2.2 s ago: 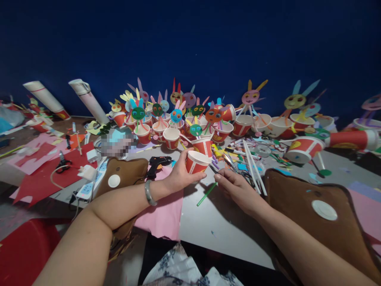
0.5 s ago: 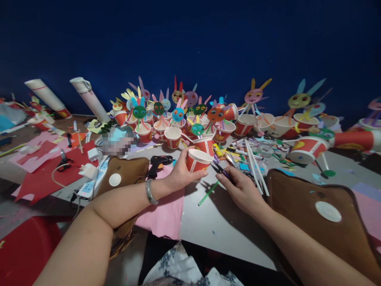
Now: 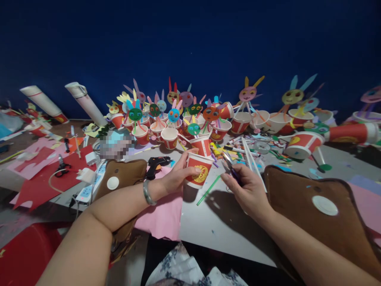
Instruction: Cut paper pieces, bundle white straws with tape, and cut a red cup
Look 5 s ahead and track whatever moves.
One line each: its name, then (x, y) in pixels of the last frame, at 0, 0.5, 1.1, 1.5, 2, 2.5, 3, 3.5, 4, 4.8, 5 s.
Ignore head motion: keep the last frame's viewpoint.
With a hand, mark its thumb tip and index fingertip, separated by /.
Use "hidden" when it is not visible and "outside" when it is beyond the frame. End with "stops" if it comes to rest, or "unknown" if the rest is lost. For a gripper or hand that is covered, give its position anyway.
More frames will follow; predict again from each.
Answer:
red paper cup with gold emblem: (198, 170) (203, 191) (209, 201) (211, 206) (211, 211) (217, 228) (215, 225) (210, 212) (210, 204) (207, 191) (209, 188)
small black thread snips: (234, 174) (227, 182) (226, 179) (224, 179) (225, 182) (227, 192) (225, 191) (226, 185) (228, 181) (232, 183) (232, 181)
left hand: (202, 171)/(199, 150) (212, 187)/(207, 179) (215, 189)/(206, 184) (216, 189)/(209, 191) (211, 184)/(206, 189) (209, 204)/(209, 205) (211, 201)/(210, 200) (212, 186)/(209, 191) (212, 182)/(204, 185) (208, 185)/(208, 180) (210, 184)/(211, 179)
right hand: (221, 173)/(227, 176) (215, 182)/(222, 189) (214, 180)/(220, 186) (215, 182)/(223, 189) (213, 186)/(222, 193) (214, 197)/(223, 201) (214, 194)/(222, 199) (213, 186)/(222, 193) (215, 181)/(225, 189) (220, 183)/(223, 185) (219, 180)/(222, 181)

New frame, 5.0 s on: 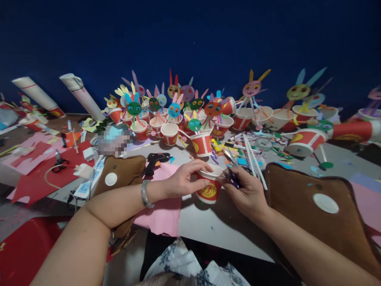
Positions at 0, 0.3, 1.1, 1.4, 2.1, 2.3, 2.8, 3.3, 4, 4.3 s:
red paper cup with gold emblem: (210, 185) (207, 170) (205, 166) (206, 167) (202, 162) stops
small black thread snips: (233, 178) (233, 177) (219, 179) (219, 178) (217, 179) stops
left hand: (211, 182)/(212, 176) (208, 170)/(206, 167) (203, 171)/(201, 172) (206, 170)/(202, 171) (204, 173)/(203, 174) (201, 172)/(204, 174) (204, 173)/(203, 175) (201, 174)/(203, 175) (202, 173)/(203, 172) (203, 172)/(204, 172)
right hand: (220, 177)/(223, 178) (219, 178)/(222, 174) (215, 181)/(217, 181) (217, 180)/(219, 182) (212, 180)/(215, 185) (211, 177)/(218, 189) (213, 179)/(216, 184) stops

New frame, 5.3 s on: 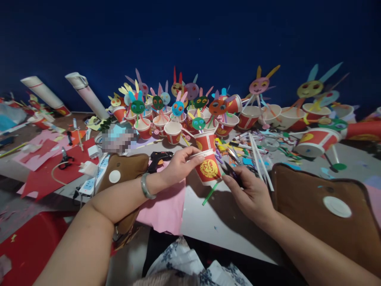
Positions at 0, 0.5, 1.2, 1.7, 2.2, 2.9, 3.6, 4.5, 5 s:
red paper cup with gold emblem: (208, 168) (213, 186) (220, 171) (220, 162) (218, 159) (219, 160) (213, 159) (213, 163) (213, 163)
small black thread snips: (233, 175) (240, 182) (244, 193) (235, 190) (228, 188) (232, 188) (231, 184) (227, 183) (226, 187)
left hand: (206, 156)/(206, 157) (214, 174)/(211, 173) (205, 187)/(210, 189) (210, 175)/(211, 173) (211, 178)/(209, 163) (207, 169)/(217, 157) (209, 163)/(213, 162) (212, 167)/(211, 168) (210, 169)/(213, 168)
right hand: (224, 175)/(227, 179) (223, 182)/(224, 168) (230, 199)/(220, 193) (226, 188)/(218, 188) (225, 186)/(219, 184) (229, 187)/(222, 183) (227, 182)/(218, 178) (223, 184)/(216, 182) (221, 187)/(212, 185)

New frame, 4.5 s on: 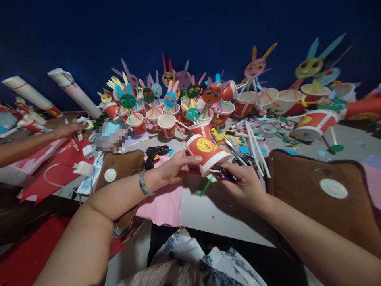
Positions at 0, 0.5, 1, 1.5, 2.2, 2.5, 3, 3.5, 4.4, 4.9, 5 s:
red paper cup with gold emblem: (207, 154) (208, 154) (208, 155) (206, 151) (197, 145) (199, 147) (198, 147) (196, 146) (212, 172) (203, 161) (200, 160)
small black thread snips: (223, 173) (222, 178) (221, 178) (231, 174) (222, 165) (221, 166) (220, 168) (219, 165) (237, 160) (240, 156) (238, 160)
left hand: (205, 158)/(205, 160) (204, 160)/(207, 159) (204, 161)/(208, 160) (202, 157)/(207, 154) (200, 156)/(199, 138) (201, 158)/(200, 132) (200, 160)/(199, 145) (198, 155)/(198, 139) (213, 190)/(216, 160) (209, 168)/(208, 149) (209, 164)/(208, 150)
right hand: (219, 175)/(212, 173) (217, 177)/(208, 176) (216, 180)/(208, 176) (220, 172)/(224, 174) (216, 168)/(219, 172) (217, 168)/(221, 175) (217, 169)/(225, 178) (219, 167)/(224, 176) (218, 165)/(234, 167) (233, 153)/(229, 168) (232, 157)/(229, 173)

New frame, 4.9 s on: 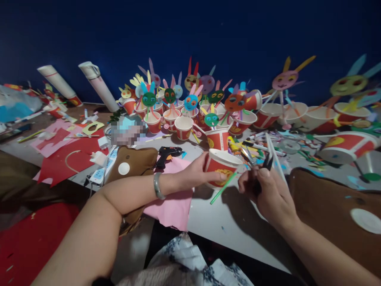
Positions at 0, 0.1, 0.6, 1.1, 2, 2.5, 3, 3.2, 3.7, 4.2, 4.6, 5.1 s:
red paper cup with gold emblem: (222, 168) (219, 168) (223, 170) (221, 170) (217, 161) (216, 161) (218, 168) (219, 169) (222, 172) (224, 174) (224, 173) (222, 170)
small black thread snips: (264, 170) (262, 173) (243, 192) (243, 182) (241, 179) (240, 179) (244, 184) stops
left hand: (230, 178)/(228, 157) (230, 173)/(228, 158) (237, 180)/(233, 164) (232, 176)/(225, 158) (224, 174)/(216, 152) (223, 174)/(216, 152) (223, 180)/(220, 159) (225, 181)/(223, 160) (230, 183)/(228, 162) (231, 185)/(231, 163) (233, 187)/(230, 162) (234, 188)/(223, 158)
right hand: (257, 165)/(249, 180) (257, 170)/(249, 186) (241, 179)/(233, 197) (239, 179)/(242, 200) (237, 181)/(243, 192) (238, 183)/(242, 190) (244, 190)/(248, 199) (246, 190)/(253, 203) (247, 190)/(255, 204) (247, 187)/(252, 202) (244, 186)/(251, 201) (242, 187)/(250, 200)

